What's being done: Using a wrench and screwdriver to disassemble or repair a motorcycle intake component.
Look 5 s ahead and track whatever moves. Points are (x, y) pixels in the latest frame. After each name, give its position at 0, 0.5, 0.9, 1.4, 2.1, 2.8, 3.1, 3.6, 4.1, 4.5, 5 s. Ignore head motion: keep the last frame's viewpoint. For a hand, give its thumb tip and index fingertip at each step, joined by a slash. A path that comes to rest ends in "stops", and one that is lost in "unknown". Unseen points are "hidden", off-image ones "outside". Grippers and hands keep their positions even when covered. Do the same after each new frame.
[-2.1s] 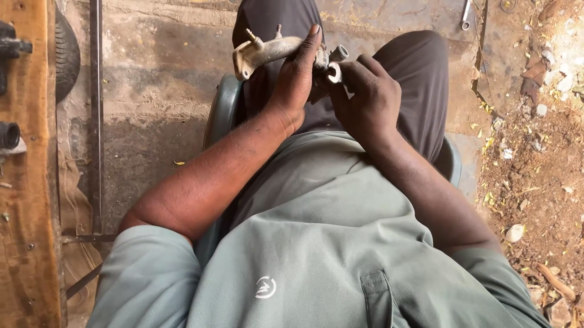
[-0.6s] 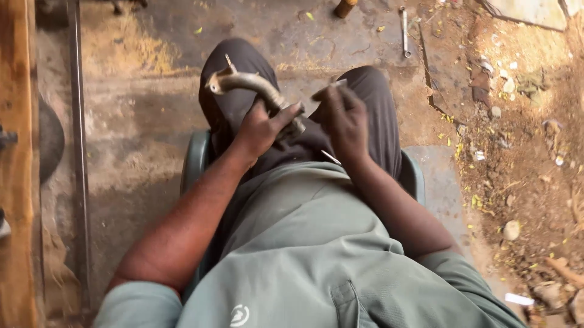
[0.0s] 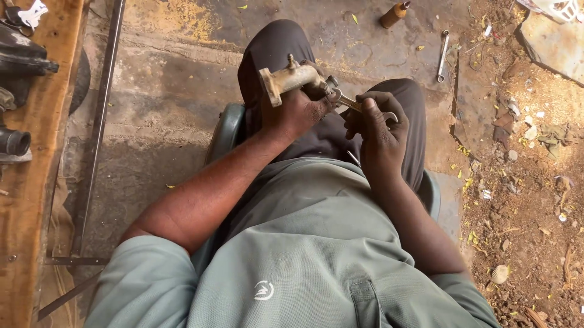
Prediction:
curved metal intake pipe: (292, 78) (293, 102) (293, 103) (296, 104) (304, 111) (304, 104) (295, 94) (299, 109) (313, 124) (301, 109) (307, 107)
grey metal carburetor: (320, 89) (321, 90) (321, 93) (325, 92) (331, 116) (332, 115) (324, 106) (325, 96) (339, 128) (330, 102) (333, 113)
open-ended wrench: (362, 108) (357, 121) (354, 127) (353, 125) (394, 108) (386, 109) (361, 128) (340, 133) (384, 111) (362, 124) (370, 122)
left hand: (343, 96)/(321, 87) (339, 100)/(319, 96) (337, 98)/(321, 86) (347, 108)/(325, 90) (348, 130)/(336, 116) (347, 130)/(333, 120) (343, 115)/(328, 98) (347, 104)/(324, 91) (355, 128)/(341, 121) (352, 119)/(331, 99) (352, 124)/(340, 116)
right hand: (372, 102)/(364, 101) (355, 115)/(357, 119) (343, 124)/(351, 122) (346, 123)/(354, 122) (402, 97)/(392, 106) (399, 99)/(388, 103) (362, 128)/(361, 125) (331, 139)/(341, 128) (399, 98)/(389, 101) (360, 126)/(362, 122) (382, 120)/(377, 120)

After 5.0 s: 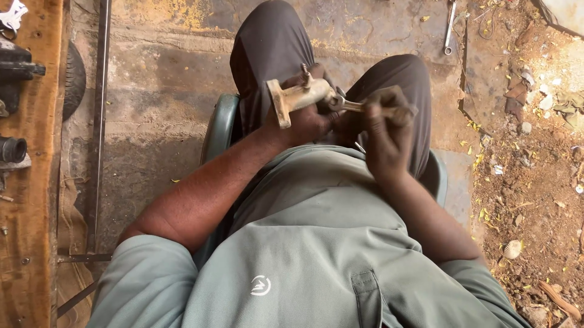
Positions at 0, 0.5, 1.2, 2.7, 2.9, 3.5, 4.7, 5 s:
curved metal intake pipe: (302, 96) (312, 101) (299, 105) (302, 118) (292, 95) (301, 108) (295, 105) (305, 109)
grey metal carburetor: (329, 100) (336, 114) (324, 81) (335, 112) (324, 88) (325, 80) (325, 90) (326, 82)
open-ended wrench: (368, 108) (385, 101) (353, 116) (421, 94) (373, 105) (341, 124) (344, 126) (335, 126)
left hand: (349, 111)/(337, 103) (351, 132)/(338, 117) (346, 95)/(324, 87) (350, 115)/(330, 94) (351, 98)/(327, 84) (349, 95)/(325, 90) stops
right hand: (380, 106)/(375, 106) (397, 90)/(387, 92) (341, 122)/(347, 113) (427, 84)/(418, 85) (388, 102)/(377, 101) (324, 138)/(342, 118) (329, 134)/(345, 132) (310, 163)/(326, 128)

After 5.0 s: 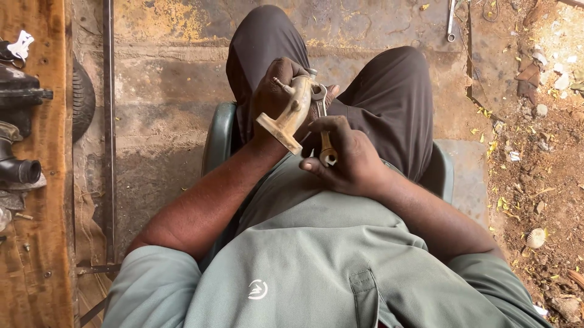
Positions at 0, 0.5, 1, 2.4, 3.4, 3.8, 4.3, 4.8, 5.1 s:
curved metal intake pipe: (294, 111) (287, 109) (300, 122) (280, 102) stops
grey metal carburetor: (312, 82) (310, 80) (336, 112) (306, 127) (304, 133) stops
open-ended wrench: (323, 125) (326, 123) (385, 100) hidden hidden hidden hidden hidden hidden
left hand: (336, 92)/(307, 89) (330, 91)/(308, 87) (347, 127)/(332, 115) (315, 116)/(304, 107) (313, 116)/(299, 106) stops
right hand: (302, 164)/(314, 128) (310, 161)/(313, 125) (412, 82)/(395, 89) (317, 114)/(331, 104) (311, 114)/(322, 106) (313, 113)/(316, 106) (308, 116)/(320, 103) (308, 115)/(313, 99) (308, 115)/(313, 103)

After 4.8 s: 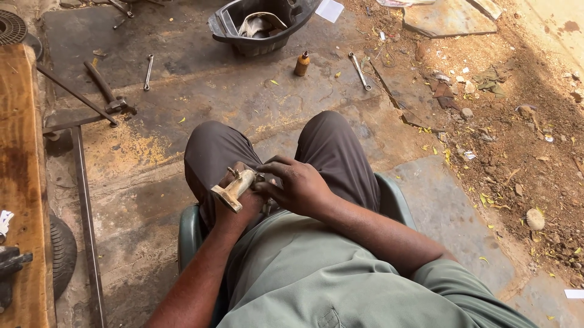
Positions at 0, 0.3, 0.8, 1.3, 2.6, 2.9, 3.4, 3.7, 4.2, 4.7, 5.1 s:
right hand: (258, 186)/(257, 173) (259, 186)/(259, 175) (260, 186)/(262, 179) (258, 187)/(263, 173) (258, 187)/(262, 172) (258, 187)/(263, 174) (258, 189)/(262, 177) (258, 188)/(262, 178) (260, 188)/(268, 178) (262, 186)/(261, 177) (258, 190)/(267, 179)

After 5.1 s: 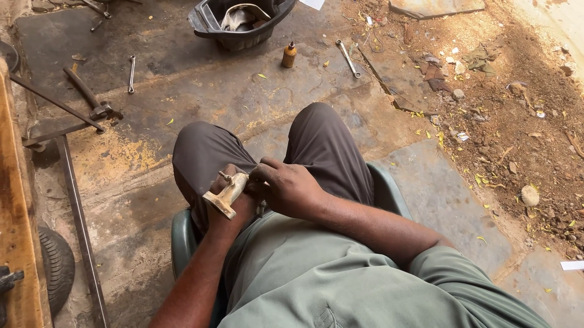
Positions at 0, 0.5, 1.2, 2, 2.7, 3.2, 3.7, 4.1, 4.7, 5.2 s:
curved metal intake pipe: (230, 191) (225, 191) (226, 183) (232, 186) (208, 165) (200, 162) (204, 166) (203, 166) (209, 162) (220, 152)
grey metal carburetor: (259, 201) (255, 200) (259, 199) (261, 200) (261, 191) (255, 180) (260, 184) (259, 182) (265, 181) (255, 195)
open-ended wrench: hidden hidden hidden hidden (321, 175) (308, 194) (310, 181) (308, 193) (304, 188) (309, 164)
left hand: (257, 181)/(244, 184) (259, 184)/(245, 184) (261, 184)/(248, 180) (259, 183)/(248, 182) (260, 174)/(261, 177) (247, 162)/(254, 162) (254, 166)/(249, 164) (252, 163)/(248, 162) (254, 160)/(255, 163) (263, 168)/(259, 177)
right hand: (249, 190)/(258, 179) (250, 188)/(252, 175) (251, 186)/(256, 175) (252, 185)/(261, 174) (290, 134)/(284, 131) (260, 158)/(260, 158) (269, 156)/(269, 156) (256, 178)/(253, 165) (266, 159)/(267, 159) (289, 135)/(287, 145)

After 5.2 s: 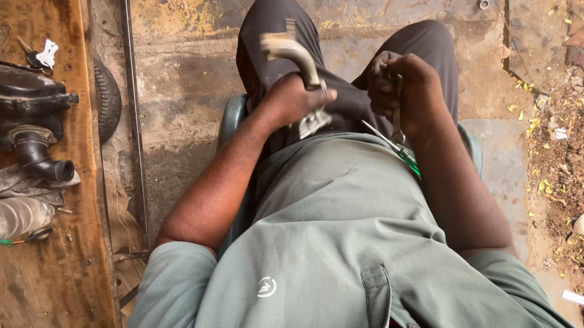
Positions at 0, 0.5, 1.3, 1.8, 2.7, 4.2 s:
curved metal intake pipe: (297, 53) (323, 94) (323, 100) (331, 102) stops
grey metal carburetor: (313, 119) (292, 150) (288, 140) (294, 137) (294, 131) (294, 131)
open-ended wrench: (397, 109) (381, 115) (389, 121) (393, 125) (366, 111) hidden
oval flange gasket: hidden hidden hidden (307, 104) hidden (302, 79)
left hand: (337, 92)/(327, 101) (319, 129)/(303, 129) (313, 124)/(290, 115) (326, 111)/(299, 104) (298, 96)/(285, 94) (34, 221)/(57, 195)
right hand: (392, 64)/(384, 75) (367, 74)/(355, 84) (328, 107)/(330, 100) (352, 80)/(348, 80) (332, 63)/(328, 69) (409, 64)/(407, 71)

